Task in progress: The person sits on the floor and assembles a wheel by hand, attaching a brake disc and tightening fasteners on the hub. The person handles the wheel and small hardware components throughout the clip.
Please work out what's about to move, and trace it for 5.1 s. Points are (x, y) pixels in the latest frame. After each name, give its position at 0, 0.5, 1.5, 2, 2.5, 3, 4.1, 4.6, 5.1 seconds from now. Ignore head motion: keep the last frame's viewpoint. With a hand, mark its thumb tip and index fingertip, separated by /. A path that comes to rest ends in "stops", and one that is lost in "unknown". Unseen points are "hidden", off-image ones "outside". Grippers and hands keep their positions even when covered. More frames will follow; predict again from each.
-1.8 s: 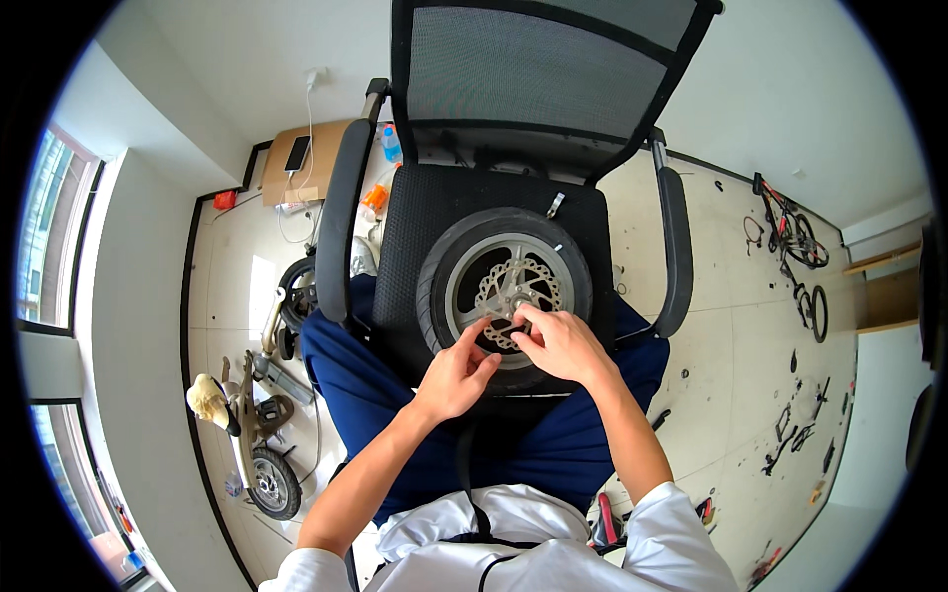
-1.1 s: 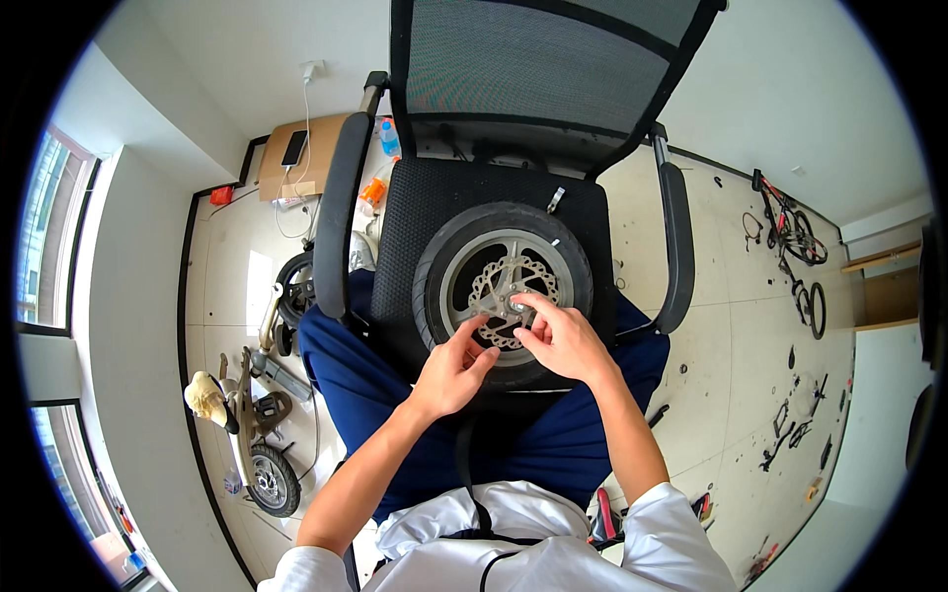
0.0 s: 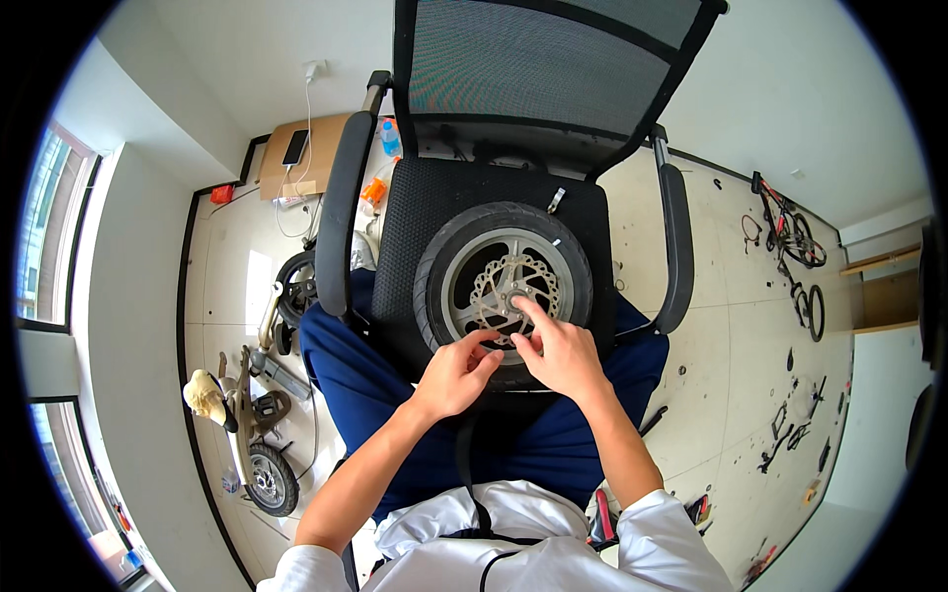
left hand: (499, 356)/(495, 339) (498, 356)/(495, 343) (497, 357)/(494, 346) (495, 356)/(490, 334) (502, 335)/(491, 342) (520, 345)/(510, 356) (524, 334)/(516, 316) (523, 324)/(511, 288) (518, 345)/(520, 318)
right hand: (519, 338)/(521, 300) (520, 341)/(523, 314) (517, 340)/(524, 322) (535, 352)/(548, 349) (547, 351)/(556, 347) (551, 349)/(559, 345) (543, 363)/(553, 353) stops

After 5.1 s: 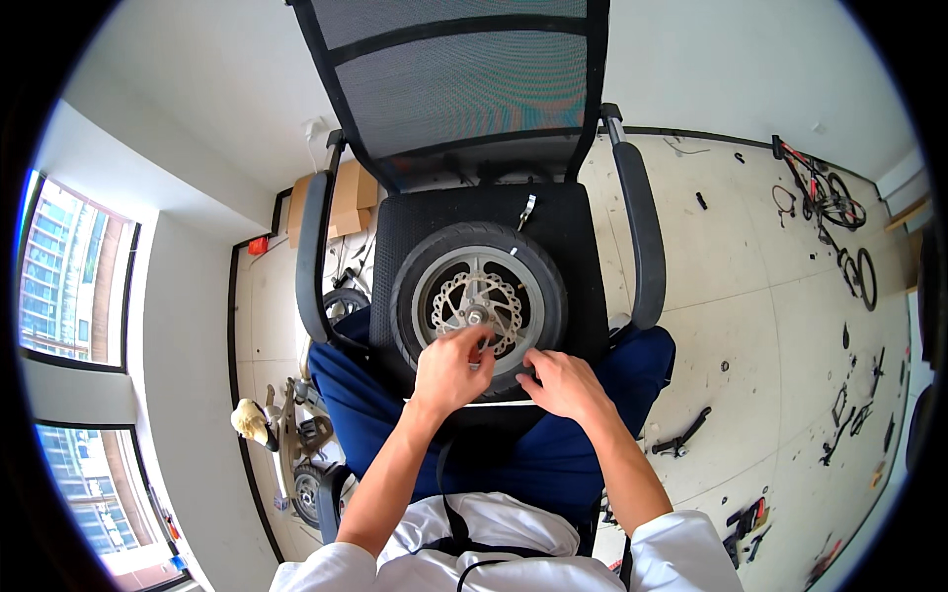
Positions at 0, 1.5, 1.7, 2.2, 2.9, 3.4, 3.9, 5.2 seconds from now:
small silver axle nut: (477, 317) (476, 312) hidden hidden hidden (447, 407) (476, 313) (483, 307)
left hand: (490, 358)/(490, 332) (477, 313)/(469, 321) (434, 319)/(433, 325) (431, 363)/(430, 369) (466, 369)/(463, 359) (451, 405)/(445, 405) (476, 316)/(474, 310) (488, 314)/(491, 315)
right hand: (523, 377)/(534, 364) (522, 378)/(532, 366) (523, 376)/(534, 364) (524, 379)/(533, 365) (496, 383)/(500, 342) (495, 394)/(499, 359) (495, 396)/(495, 364) (494, 329)/(491, 307)

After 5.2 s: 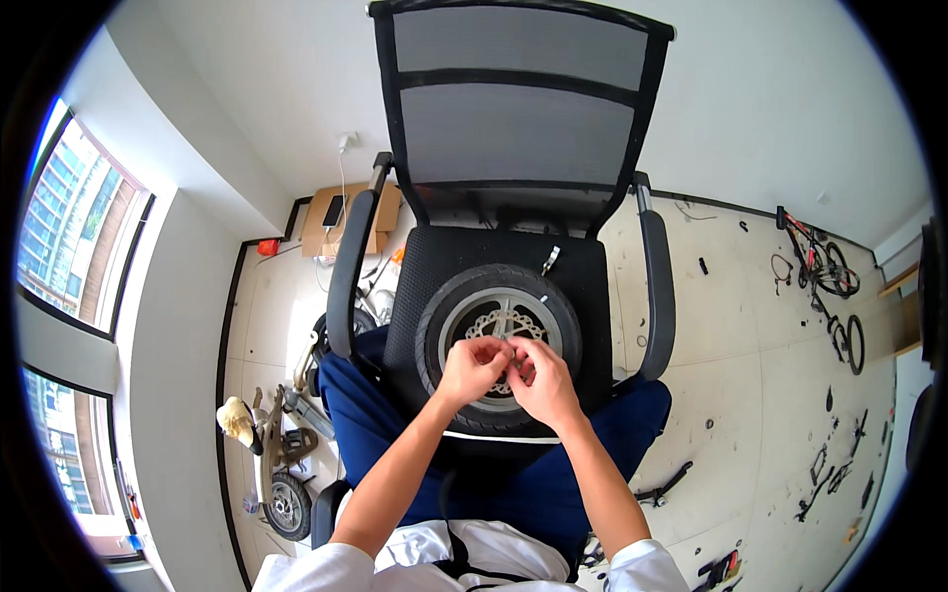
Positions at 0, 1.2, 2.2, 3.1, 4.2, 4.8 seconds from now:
left hand: (507, 352)/(509, 353) (486, 341)/(510, 353) (478, 333)/(511, 354) (471, 339)/(512, 351) (497, 362)/(501, 350) (507, 359)/(512, 349)

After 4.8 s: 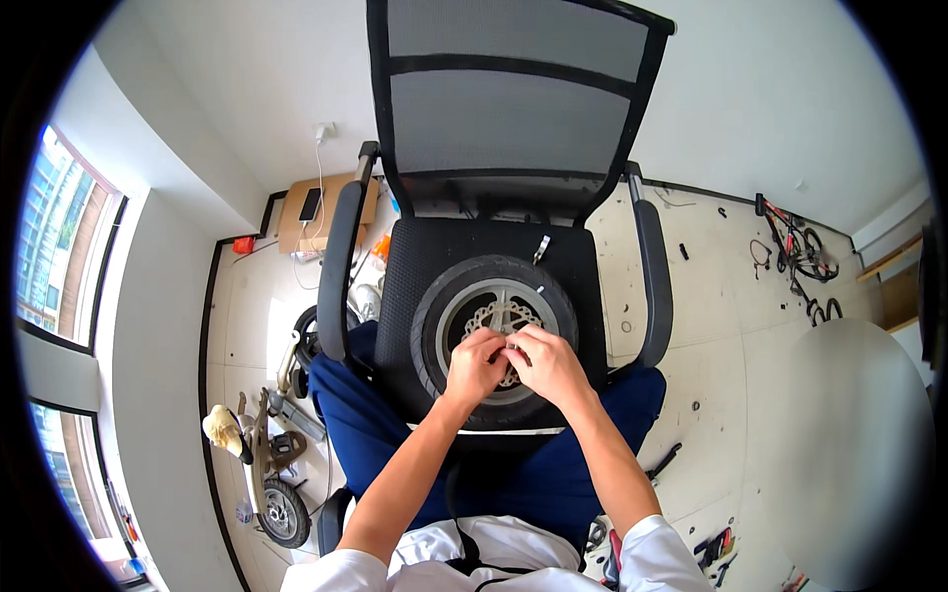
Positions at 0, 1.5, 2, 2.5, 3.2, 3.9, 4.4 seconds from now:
right hand: (506, 350)/(511, 341) (518, 335)/(514, 330) (507, 346)/(501, 343) (505, 342)/(503, 342) (505, 343)/(502, 339) (502, 352)/(507, 340) (501, 350)/(509, 343)

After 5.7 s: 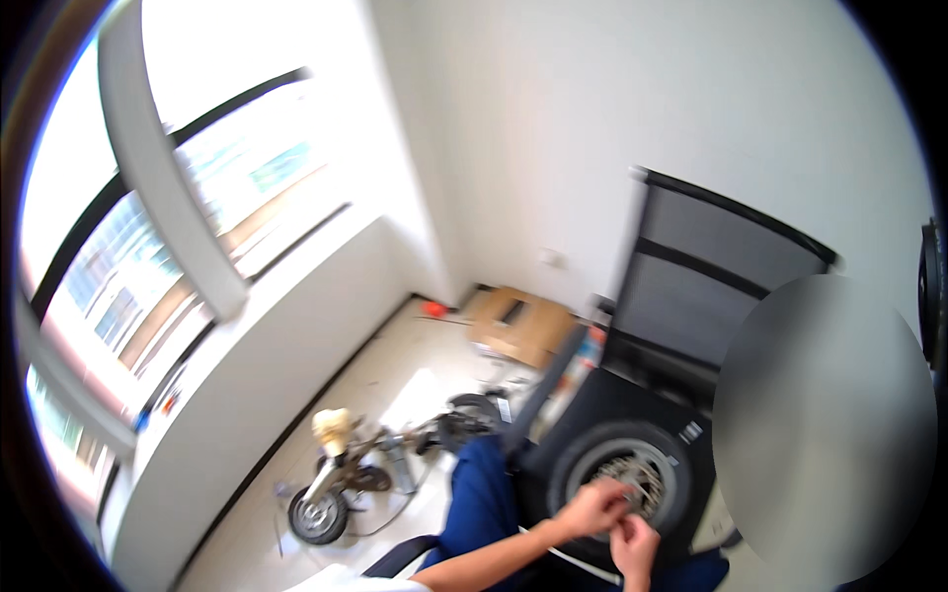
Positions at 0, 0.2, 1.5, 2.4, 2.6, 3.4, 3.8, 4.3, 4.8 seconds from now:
left hand: (623, 504)/(633, 491) (636, 503)/(642, 495) (640, 502)/(640, 500) (612, 521)/(634, 493) (615, 527)/(639, 494) (601, 523)/(635, 498) (601, 519)/(633, 496) (599, 521)/(630, 495) (599, 514)/(632, 495)
right hand: (615, 520)/(622, 514) (627, 495)/(632, 490) (671, 503)/(662, 503) (636, 517)/(647, 494) (629, 518)/(647, 491) (626, 527)/(632, 516) (620, 525)/(636, 500) (626, 521)/(638, 501) (624, 501)/(632, 498)

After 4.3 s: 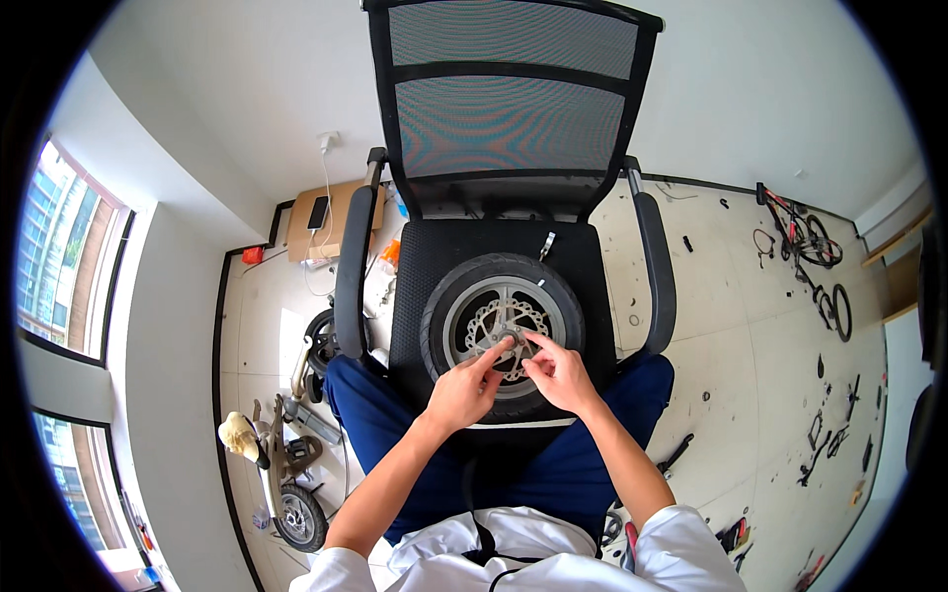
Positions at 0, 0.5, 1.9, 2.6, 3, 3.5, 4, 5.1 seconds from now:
left hand: (495, 379)/(508, 338) (490, 371)/(511, 337) (511, 372)/(524, 322) (534, 329)/(527, 327) (536, 344)/(524, 342) (178, 479)/(176, 510) (380, 350)/(380, 341) (532, 361)/(537, 316)
right hand: (523, 365)/(523, 338) (509, 344)/(515, 338) (529, 331)/(530, 312) (521, 336)/(527, 318) (520, 342)/(529, 320) (507, 313)/(519, 301) (494, 306)/(511, 291) (514, 316)/(526, 308)

